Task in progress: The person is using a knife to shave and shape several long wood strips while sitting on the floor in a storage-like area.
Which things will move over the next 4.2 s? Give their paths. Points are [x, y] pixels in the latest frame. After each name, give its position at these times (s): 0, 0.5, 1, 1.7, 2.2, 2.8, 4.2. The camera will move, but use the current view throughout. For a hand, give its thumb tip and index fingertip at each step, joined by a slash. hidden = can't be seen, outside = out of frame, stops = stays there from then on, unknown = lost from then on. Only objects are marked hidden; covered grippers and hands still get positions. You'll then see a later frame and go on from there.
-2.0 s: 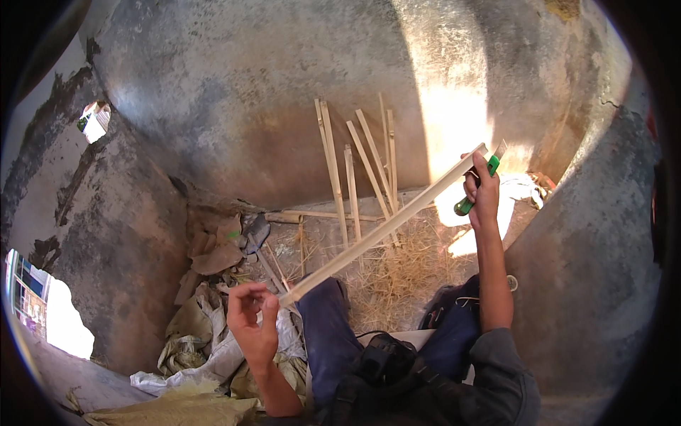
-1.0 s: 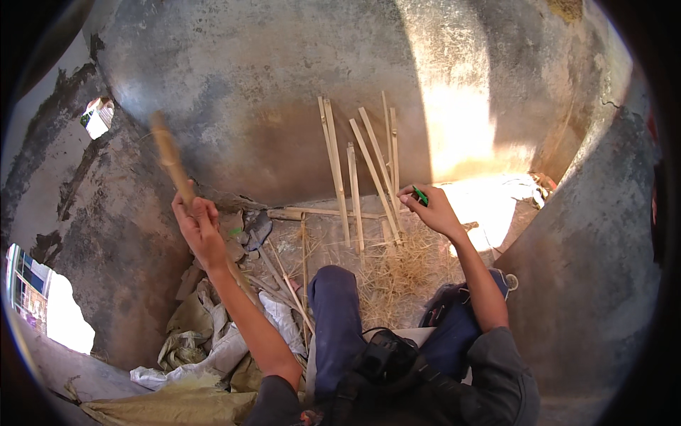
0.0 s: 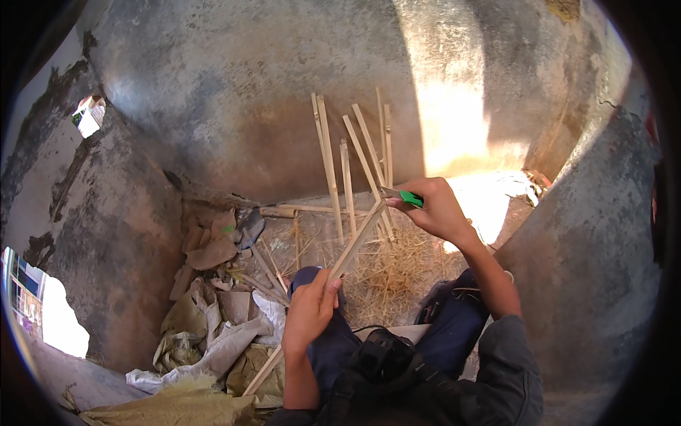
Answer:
long flat bamboo strip: [328, 285] [324, 291] [308, 288] [315, 294] [346, 301] [352, 304] [362, 294]
green utility knife: [410, 198] [463, 146] [448, 300] [443, 235] [432, 228] [443, 219] [396, 262]
left hand: [337, 281]/[340, 278] [335, 283]/[339, 282] [316, 283]/[322, 282] [324, 287]/[330, 285] [356, 293]/[363, 291] [350, 318]/[359, 313] [355, 302]/[359, 314]
right hand: [389, 207]/[400, 203] [447, 141]/[455, 145] [437, 305]/[424, 305] [440, 244]/[441, 231] [403, 232]/[399, 218] [422, 205]/[417, 205] [389, 269]/[396, 255]

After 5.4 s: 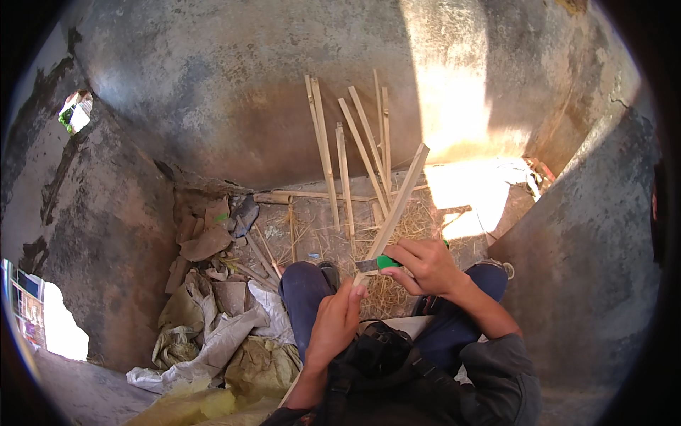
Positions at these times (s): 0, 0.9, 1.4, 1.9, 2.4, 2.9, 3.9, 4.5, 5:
long flat bamboo strip: [362, 279] [362, 283] [363, 284] [351, 296] [351, 284] [348, 276] [351, 284] [358, 283] [360, 297]
green utility knife: [386, 262] [388, 264] [390, 259] [452, 163] [431, 193] [377, 266] [427, 221] [381, 267] [437, 187]
left hand: [358, 286]/[362, 295] [358, 294]/[360, 305] [357, 296]/[358, 306] [347, 308]/[356, 312] [349, 290]/[357, 286] [353, 286]/[346, 278] [349, 294]/[355, 293] [356, 290]/[356, 289] [356, 308]/[353, 307]
right hand: [384, 272]/[386, 252] [385, 273]/[389, 256] [388, 266]/[394, 249] [452, 164]/[451, 166] [425, 205]/[433, 199] [374, 275]/[377, 259] [419, 225]/[422, 217] [376, 277]/[382, 262] [433, 190]/[435, 188]

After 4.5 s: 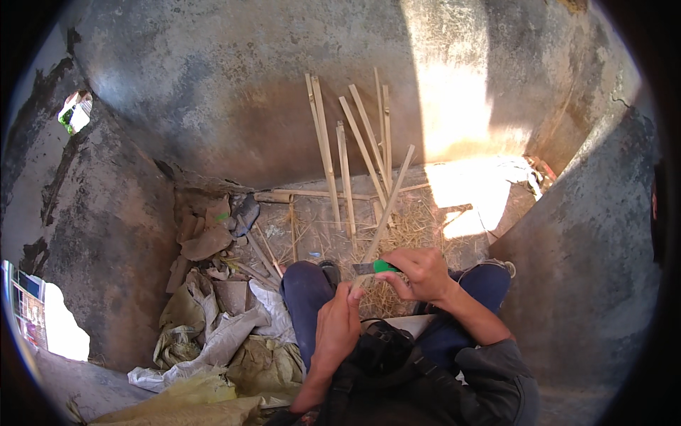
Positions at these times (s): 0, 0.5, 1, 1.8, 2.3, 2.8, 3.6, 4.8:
long flat bamboo strip: [360, 282] [362, 296] [351, 286] [361, 279] [359, 278] [362, 293] [359, 277] [346, 286]
green utility knife: [383, 266] [438, 186] [402, 253] [385, 275] [386, 269] [451, 181] [384, 270] [421, 198]
left hand: [358, 290]/[358, 288] [357, 308]/[355, 307] [359, 293]/[349, 289] [364, 292]/[354, 282] [362, 293]/[354, 285] [362, 303]/[363, 301] [362, 289]/[357, 281] [342, 290]/[358, 299]
right hand: [378, 276]/[384, 261] [434, 189]/[436, 187] [397, 259]/[401, 247] [378, 286]/[383, 271] [378, 278]/[387, 264] [449, 186]/[447, 187] [375, 281]/[384, 266] [415, 207]/[419, 198]

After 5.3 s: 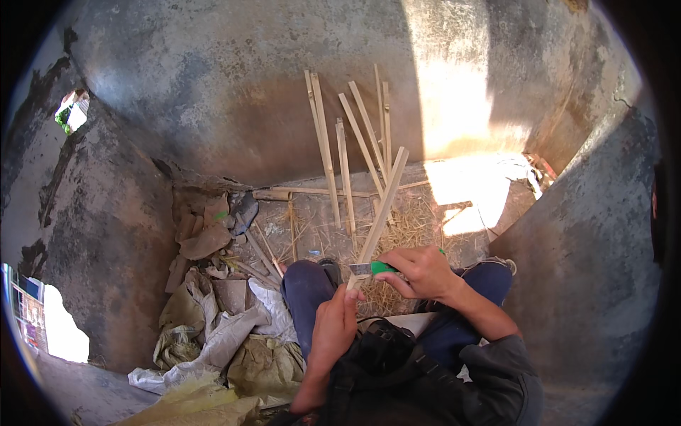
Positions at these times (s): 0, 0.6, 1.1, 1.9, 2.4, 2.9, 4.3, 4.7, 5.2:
long flat bamboo strip: [355, 280] [357, 283] [359, 282] [356, 283] [361, 281] [357, 283] [348, 300] [357, 299] [362, 295]
green utility knife: [380, 268] [378, 271] [381, 265] [383, 268] [384, 264] [388, 252] [429, 173] [427, 194] [434, 193]
left hand: [353, 290]/[358, 297] [352, 295]/[356, 301] [355, 295]/[355, 299] [351, 297]/[359, 298] [356, 299]/[353, 305] [354, 300]/[352, 306] [343, 304]/[358, 310] [351, 301]/[365, 298] [372, 298]/[367, 283]
right hand: [379, 277]/[382, 263] [377, 280]/[380, 266] [379, 275]/[385, 259] [381, 277]/[383, 261] [381, 274]/[386, 258] [382, 262]/[389, 246] [423, 174]/[415, 174] [408, 204]/[402, 191] [415, 204]/[410, 190]

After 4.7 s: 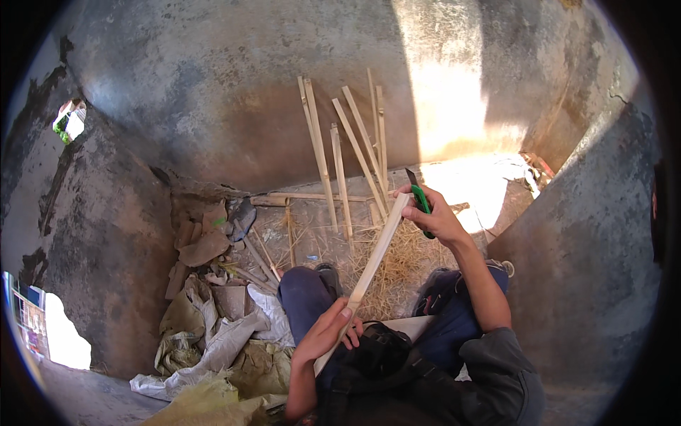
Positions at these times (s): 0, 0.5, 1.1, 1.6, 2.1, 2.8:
long flat bamboo strip: [352, 305] [356, 300] [336, 275] [345, 268] [345, 270] [349, 300]
green utility knife: [420, 199] [427, 198] [394, 231] [374, 255] [376, 248] [443, 165]
left hand: [346, 306]/[361, 303] [367, 303]/[362, 288] [347, 285]/[336, 268] [355, 282]/[340, 263] [354, 284]/[342, 265] [355, 310]/[345, 294]
right hand: [401, 210]/[395, 196] [408, 210]/[403, 195] [389, 239]/[391, 224] [370, 264]/[375, 250] [372, 257]/[379, 244] [437, 166]/[441, 167]

